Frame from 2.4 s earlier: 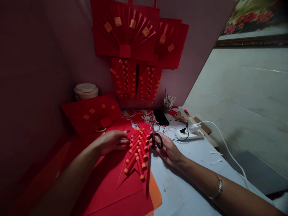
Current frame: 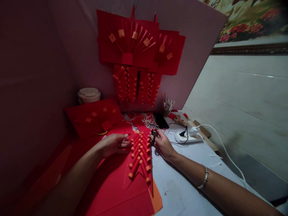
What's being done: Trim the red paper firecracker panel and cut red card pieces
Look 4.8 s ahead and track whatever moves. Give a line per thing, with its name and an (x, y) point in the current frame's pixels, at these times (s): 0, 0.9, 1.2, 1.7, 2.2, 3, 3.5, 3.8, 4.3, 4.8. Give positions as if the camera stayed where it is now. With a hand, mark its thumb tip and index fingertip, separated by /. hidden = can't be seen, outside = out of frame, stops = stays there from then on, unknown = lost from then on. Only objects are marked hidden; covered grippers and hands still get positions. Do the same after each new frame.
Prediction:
red paper firecracker panel: (141, 157) (138, 158) (141, 156) (143, 155) (139, 144) (140, 144) (135, 137) (132, 137) stops
black-handled scissors: (154, 133) (152, 132) (156, 130) (159, 129) (162, 137) (161, 147) (160, 149) (158, 150) stops
left hand: (129, 137)/(129, 139) (130, 134)/(129, 137) (130, 133)/(130, 136) (143, 147)/(143, 146) (134, 136)/(134, 135) (136, 138)/(135, 133) (129, 136)/(129, 131) (127, 134)/(126, 130) stops
right hand: (151, 136)/(152, 130) (149, 139)/(151, 129) (153, 138)/(155, 127) (156, 136)/(157, 127) (163, 139)/(160, 134) (162, 149)/(155, 141) (160, 155)/(154, 146) (162, 160)/(155, 148) (162, 160)/(155, 148) (161, 158)/(155, 146)

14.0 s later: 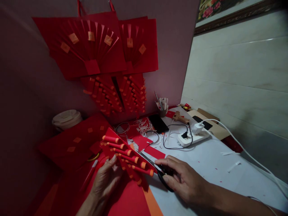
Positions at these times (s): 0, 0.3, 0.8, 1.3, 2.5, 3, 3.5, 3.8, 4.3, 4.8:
red paper firecracker panel: (126, 158) (127, 158) (128, 159) (129, 159) (131, 160) stops
left hand: (118, 158)/(115, 152) (118, 158)/(115, 153) (120, 157)/(117, 152) (121, 158)/(117, 152) (125, 158)/(121, 153) (125, 158)/(121, 154) (126, 158)/(122, 153) stops

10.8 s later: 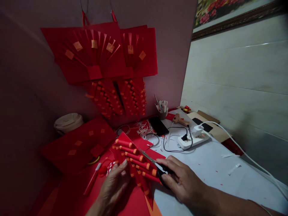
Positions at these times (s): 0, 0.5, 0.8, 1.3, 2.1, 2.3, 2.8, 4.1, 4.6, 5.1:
red paper firecracker panel: (138, 164) (138, 164) (138, 164) (138, 164) (144, 174) (142, 180) (149, 211) (155, 153) (140, 162) (140, 161)
black-handled scissors: (156, 164) (156, 165) (156, 164) (156, 164) (163, 156) (164, 147) (161, 161) (184, 139) (168, 155) (164, 157)
left hand: (131, 161)/(130, 156) (132, 161)/(131, 156) (131, 161)/(131, 157) (132, 162)/(130, 157) (140, 163)/(139, 157) (144, 169)/(147, 160) (157, 207)/(159, 197) (116, 201)/(131, 166) (136, 167)/(137, 162) (134, 162)/(138, 161)
right hand: (164, 176)/(155, 163) (165, 175)/(155, 162) (165, 175)/(155, 162) (165, 175)/(155, 162) (170, 164)/(161, 153) (177, 152)/(164, 144) (165, 178)/(158, 159) (179, 147)/(177, 141) (165, 166)/(162, 152) (162, 167)/(158, 155)

